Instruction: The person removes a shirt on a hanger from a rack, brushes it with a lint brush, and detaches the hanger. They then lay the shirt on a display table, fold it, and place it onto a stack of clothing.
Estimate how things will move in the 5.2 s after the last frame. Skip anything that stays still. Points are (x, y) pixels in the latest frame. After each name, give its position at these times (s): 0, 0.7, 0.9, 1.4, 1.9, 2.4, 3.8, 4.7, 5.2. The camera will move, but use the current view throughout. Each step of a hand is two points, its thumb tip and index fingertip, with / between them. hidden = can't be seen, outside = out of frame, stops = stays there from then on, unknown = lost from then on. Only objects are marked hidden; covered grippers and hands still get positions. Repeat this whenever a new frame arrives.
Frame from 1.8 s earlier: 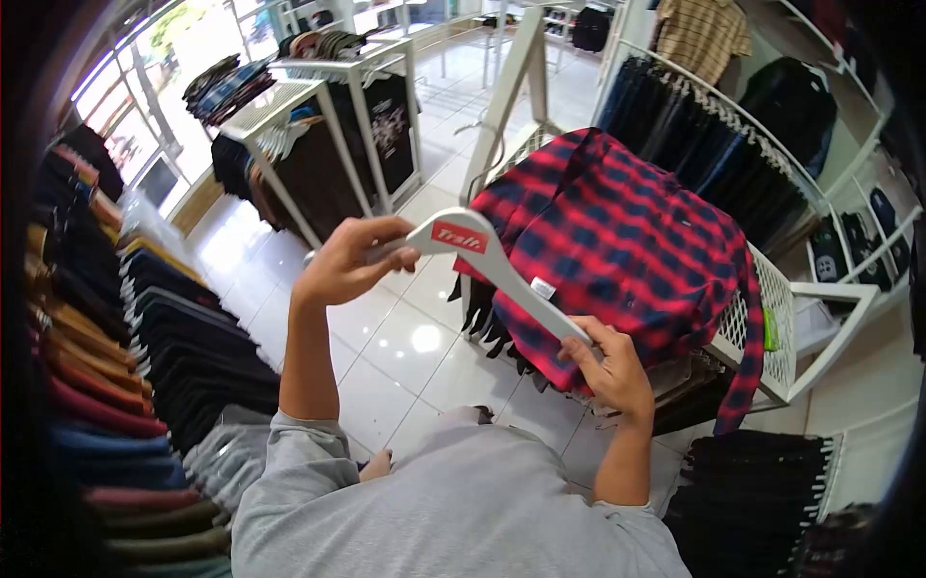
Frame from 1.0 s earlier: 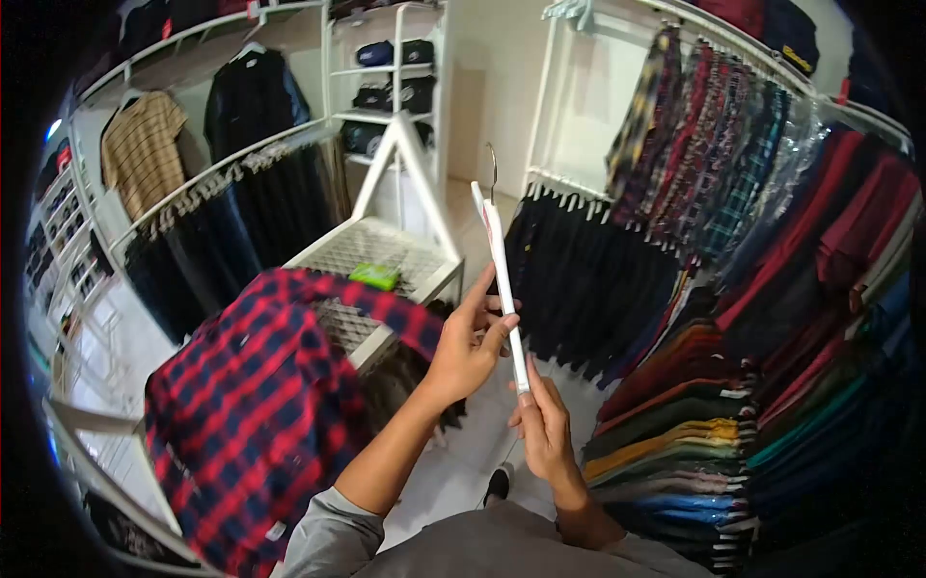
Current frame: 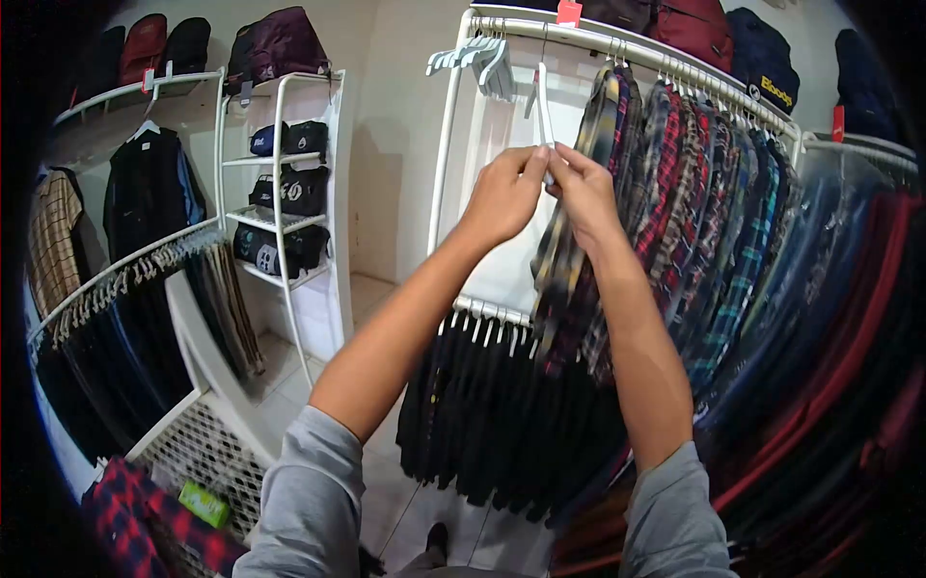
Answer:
white hanger with red logo: (544, 98) (506, 60) (495, 61) (491, 67) hidden hidden hidden hidden hidden
left hand: (546, 148)/(544, 160) (506, 66)/(512, 79) (500, 69)/(502, 87) (467, 125)/(470, 142) (319, 445)/(327, 442) (135, 547)/(148, 548) unknown
right hand: (544, 152)/(548, 147) (510, 63)/(508, 71) (500, 68)/(500, 75) (484, 128)/(490, 124) (363, 420)/(353, 411) (169, 520)/(164, 513) unknown

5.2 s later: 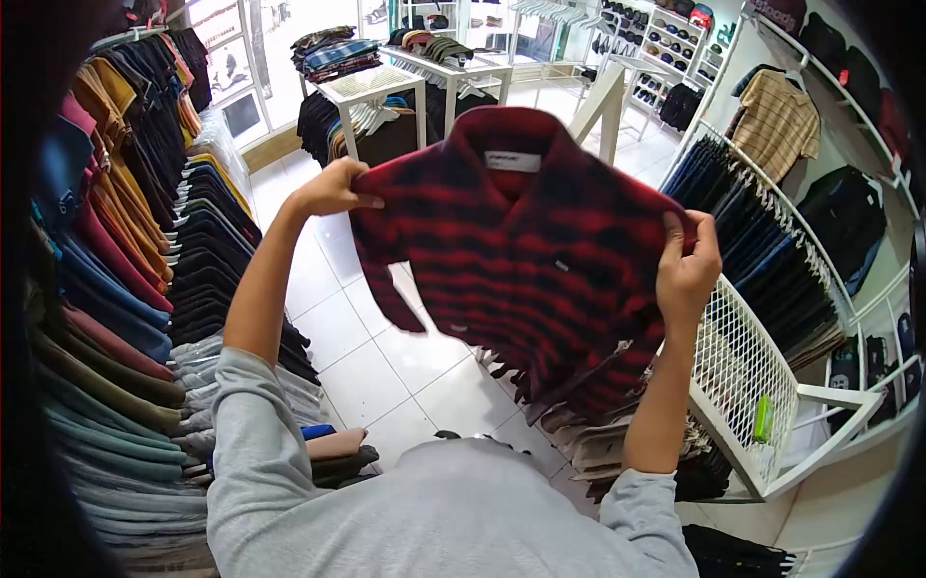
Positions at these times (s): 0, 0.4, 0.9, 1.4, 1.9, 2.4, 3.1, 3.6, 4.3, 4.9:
red and navy plaid shirt: (514, 267) (501, 267) (369, 263) (362, 275) (409, 294) (438, 249) (405, 227) (405, 240) (507, 280) (624, 352)
left hand: (380, 206)/(380, 192) (365, 133)/(378, 122) (391, 123)/(408, 98) (353, 189)/(372, 171) (357, 220)/(355, 183) (441, 147)/(451, 156) (366, 30)/(385, 31) (312, 38)/(332, 36) (402, 73)/(403, 76) (602, 131)/(587, 140)
right hand: (673, 213)/(680, 220) (643, 266)/(651, 268) (492, 302)/(493, 289) (471, 171)/(446, 181) (438, 162)/(432, 163) (473, 249)/(469, 237) (446, 321)/(453, 308) (535, 312)/(536, 311) (727, 330)/(734, 332) (765, 442)/(764, 445)

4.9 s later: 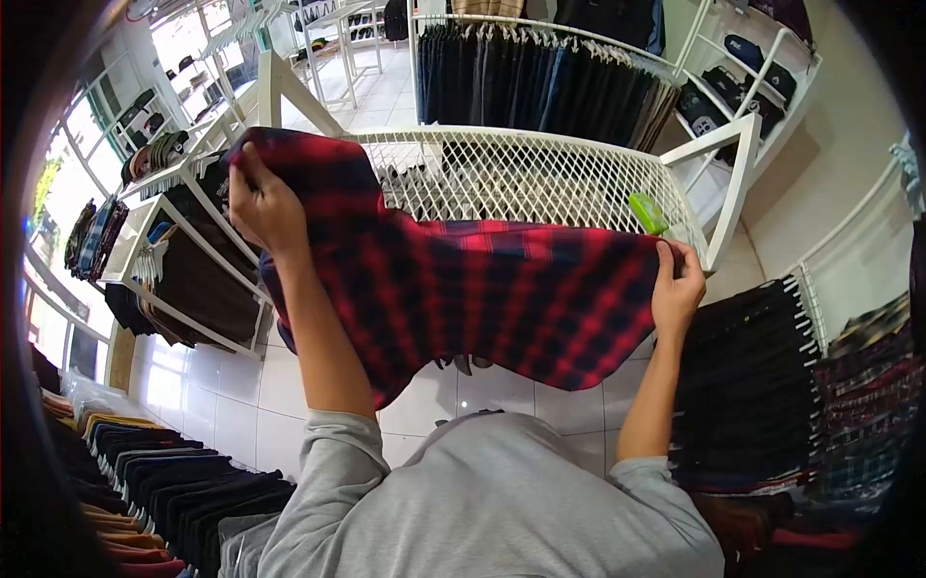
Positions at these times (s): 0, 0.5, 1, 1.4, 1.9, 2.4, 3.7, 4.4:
red and navy plaid shirt: (441, 289) (501, 155) (475, 179) (477, 189) (480, 202) (497, 208) (497, 183) (498, 198)
green lint brush: (647, 214) (647, 214) (647, 214) (647, 214) (647, 214) (643, 213) (676, 216) (676, 216)
left hand: (251, 142)/(254, 157) outside (422, 39)/(414, 45) (408, 60)/(399, 71) (349, 150)/(350, 154) (562, 228)/(559, 204) (436, 102)/(420, 114) (445, 129)/(444, 116)
right hand: (660, 243)/(662, 244) (716, 107)/(720, 111) (584, 112)/(593, 118) (586, 118)/(590, 122) (607, 175)/(608, 170) (642, 222)/(650, 198) (633, 140)/(641, 148) (534, 132)/(543, 130)

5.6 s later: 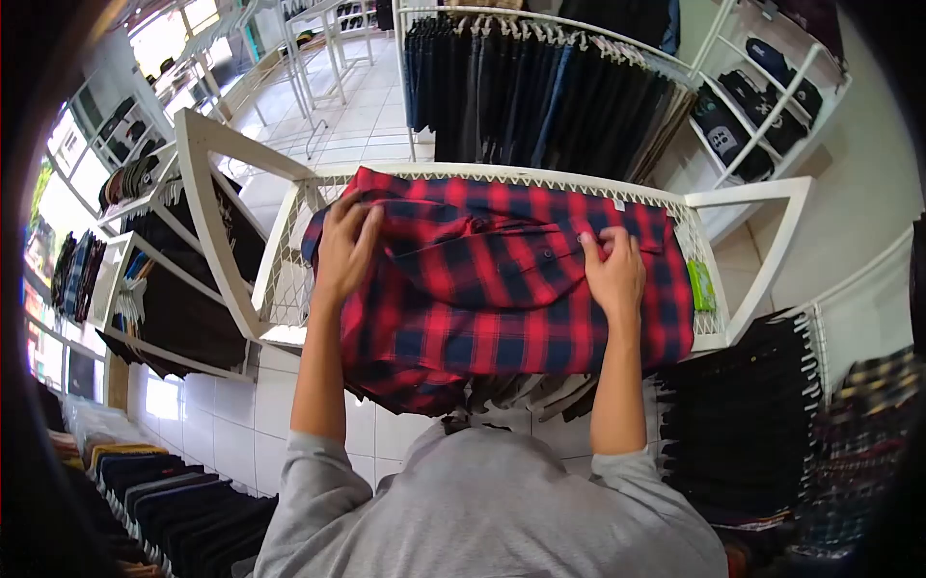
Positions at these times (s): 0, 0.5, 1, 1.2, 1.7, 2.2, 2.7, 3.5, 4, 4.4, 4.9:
red and navy plaid shirt: (492, 282) (492, 287) (504, 286) (504, 291) (495, 286) (497, 286) (498, 287) (501, 286) (499, 286) (501, 287) (508, 298)
left hand: (378, 216)/(371, 212) (379, 205)/(382, 204) (401, 186)/(386, 200) (397, 188)/(380, 200) (356, 182)/(352, 194) (359, 189)/(348, 198) (390, 184)/(379, 188) (397, 176)/(380, 179) (427, 194)/(377, 173) (369, 242)/(344, 218) (369, 377)/(371, 372)
right hand: (583, 237)/(606, 234) (651, 184)/(652, 197) (651, 215)/(657, 228) (651, 215)/(659, 227) (640, 211)/(673, 233) (653, 224)/(671, 234) (640, 231)/(661, 238) (650, 223)/(666, 229) (608, 216)/(642, 214) (645, 245)/(663, 234) (672, 351)/(671, 353)

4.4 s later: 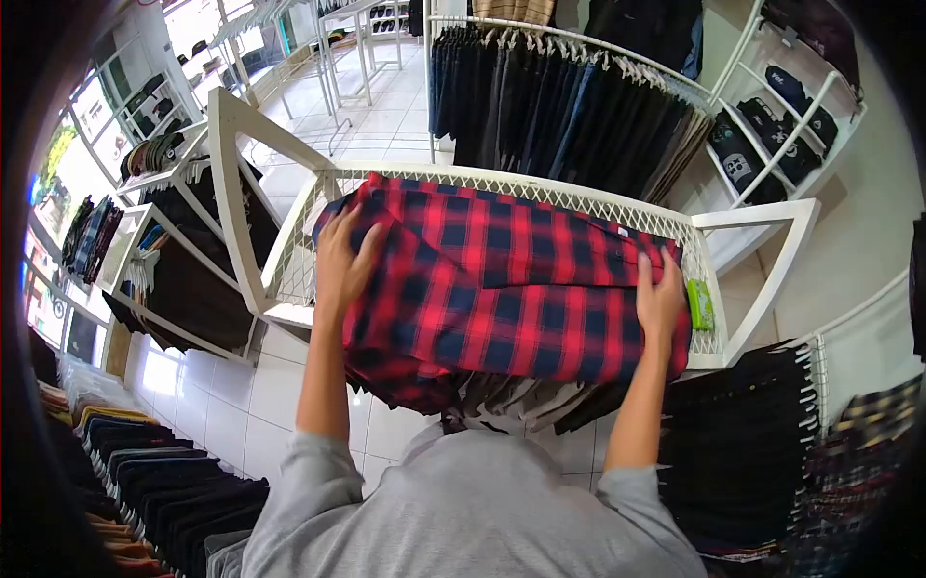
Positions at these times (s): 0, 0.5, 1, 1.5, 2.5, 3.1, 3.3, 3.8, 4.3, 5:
red and navy plaid shirt: (499, 286) (507, 299) (510, 321) (501, 264) (474, 263) (457, 266) (459, 270) (468, 295) (497, 287) (517, 263)
left hand: (378, 231)/(357, 207) (365, 363)/(367, 359) (318, 372)/(338, 379) (381, 174)/(405, 183) (351, 243)/(334, 232) (332, 291)/(321, 299) (386, 356)/(372, 353) (459, 349)/(475, 331) (417, 284)/(414, 235) (471, 239)/(466, 207)
right hand: (645, 258)/(664, 249) (666, 368)/(666, 370) (675, 378)/(690, 371) (664, 254)/(668, 261) (581, 256)/(595, 245) (510, 291)/(525, 286) (426, 340)/(446, 325) (516, 427)/(527, 386) (675, 300)/(669, 274) (641, 231)/(653, 223)

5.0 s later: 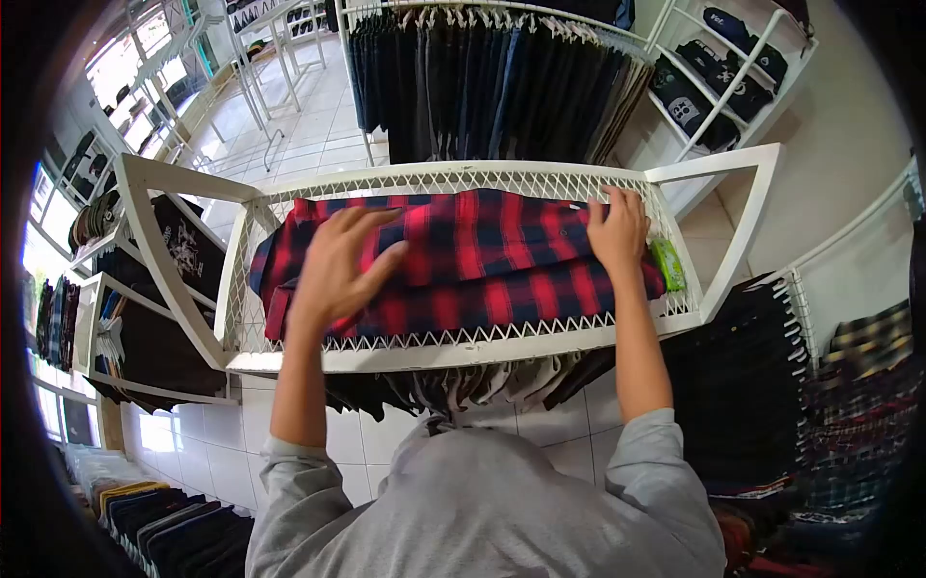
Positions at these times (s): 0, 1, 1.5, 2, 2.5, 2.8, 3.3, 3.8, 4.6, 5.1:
red and navy plaid shirt: (463, 264) (479, 263) (504, 252) (432, 221) (361, 279) (356, 273) (358, 272) (341, 266) (387, 286) (385, 280)
left hand: (405, 255)/(394, 218) (577, 302)/(573, 265) (628, 280)/(627, 266) (423, 209)/(424, 217) (281, 317)/(282, 333) (295, 274)/(273, 266) (284, 287)/(244, 311) (248, 295)/(229, 317) (402, 375)/(404, 357) (315, 233)/(299, 228)
right hand: (593, 201)/(605, 190) (622, 198)/(627, 187) (623, 201)/(622, 191) (524, 31)/(493, 36) (297, 203)/(314, 198) (300, 204)/(319, 189) (299, 207)/(317, 191) (287, 139)/(291, 136) (479, 234)/(458, 237) (322, 211)/(313, 202)

